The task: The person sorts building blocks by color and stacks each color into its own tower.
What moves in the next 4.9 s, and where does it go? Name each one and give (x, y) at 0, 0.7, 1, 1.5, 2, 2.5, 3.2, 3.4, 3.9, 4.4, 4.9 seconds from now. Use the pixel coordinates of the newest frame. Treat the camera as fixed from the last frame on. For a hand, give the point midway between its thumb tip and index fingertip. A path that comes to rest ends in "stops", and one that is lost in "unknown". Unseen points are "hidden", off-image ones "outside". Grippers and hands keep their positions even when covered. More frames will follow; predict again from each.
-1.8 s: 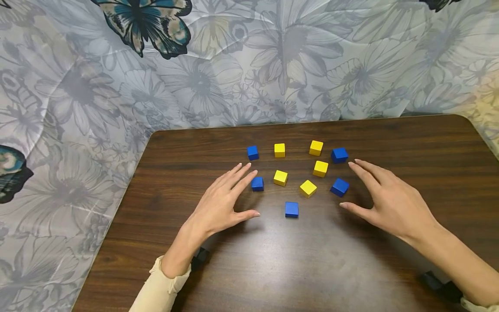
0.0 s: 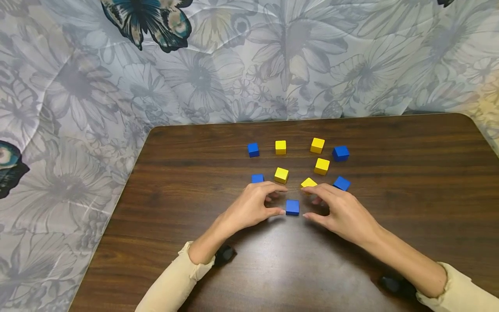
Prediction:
blue cube block: (292, 207) (292, 207) (292, 207) (292, 206) (286, 205) (274, 207) (257, 207) (254, 207) (246, 205) (240, 206) (237, 205)
left hand: (294, 202) (295, 206) (296, 207) (295, 207) (290, 207) (278, 207) (261, 207) (257, 208) (249, 206) (243, 207) (242, 208)
right hand: (311, 205) (307, 208) (305, 208) (304, 208) (298, 208) (287, 209) (270, 209) (266, 209) (257, 208) (251, 208) (249, 208)

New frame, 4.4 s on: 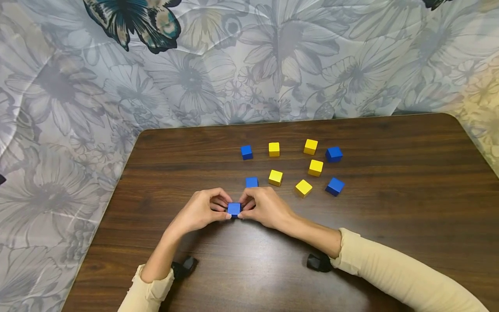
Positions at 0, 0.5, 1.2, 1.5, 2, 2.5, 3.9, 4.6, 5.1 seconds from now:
blue cube block: (252, 182) (252, 182) (252, 182) (252, 182) (252, 182) (251, 183) (251, 185) (252, 194) (249, 203)
right hand: (246, 212) (243, 212) (249, 206) (256, 196) (262, 183) (261, 182) (262, 185) (262, 194) (260, 204)

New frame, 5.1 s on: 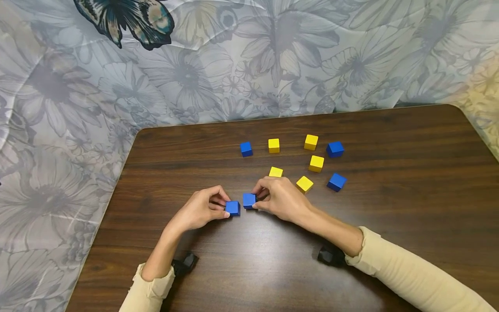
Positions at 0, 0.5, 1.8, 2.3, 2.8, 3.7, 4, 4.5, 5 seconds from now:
right hand: (260, 202) (257, 209) (254, 209) (254, 204) (268, 190) (315, 171) (326, 169) (337, 170) (342, 176)

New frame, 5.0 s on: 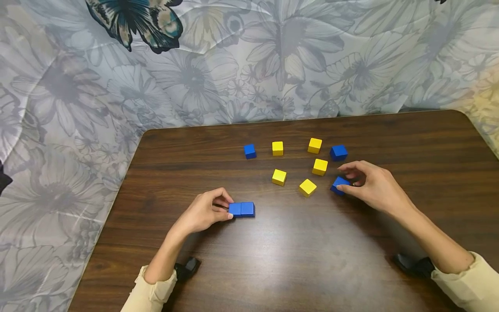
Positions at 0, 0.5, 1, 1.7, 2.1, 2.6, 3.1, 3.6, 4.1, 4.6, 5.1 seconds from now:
blue cube block: (339, 185) (341, 184) (340, 183) (338, 173) (330, 172) (311, 173) (291, 176) (270, 184) (253, 191) (243, 197) (236, 202)
right hand: (346, 179) (346, 184) (346, 184) (347, 173) (337, 173) (319, 175) (299, 178) (278, 187) (260, 193) (250, 200) (244, 204)

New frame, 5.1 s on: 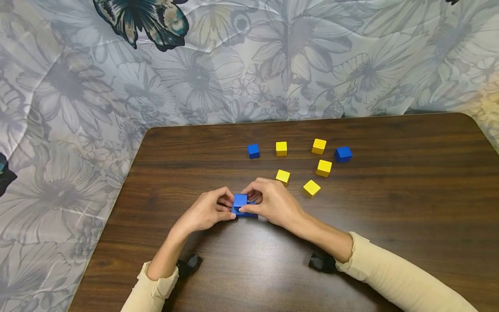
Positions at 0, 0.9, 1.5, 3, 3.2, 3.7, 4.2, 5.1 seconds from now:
right hand: (247, 205) (244, 208) (245, 209) (273, 187) (279, 183) (299, 170) (315, 161) (342, 145)

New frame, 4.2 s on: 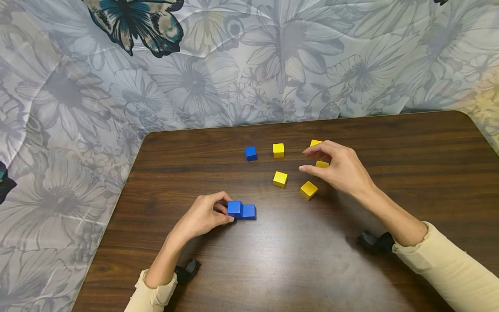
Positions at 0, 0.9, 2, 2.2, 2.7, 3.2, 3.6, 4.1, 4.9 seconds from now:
blue cube block: (340, 154) (340, 154) (340, 154) (339, 155) (340, 154) (339, 151) (338, 149) (336, 150) (320, 159)
right hand: (311, 162) (337, 146) (347, 151) (348, 152) (348, 153) (348, 150) (347, 148) (346, 149) (329, 161)

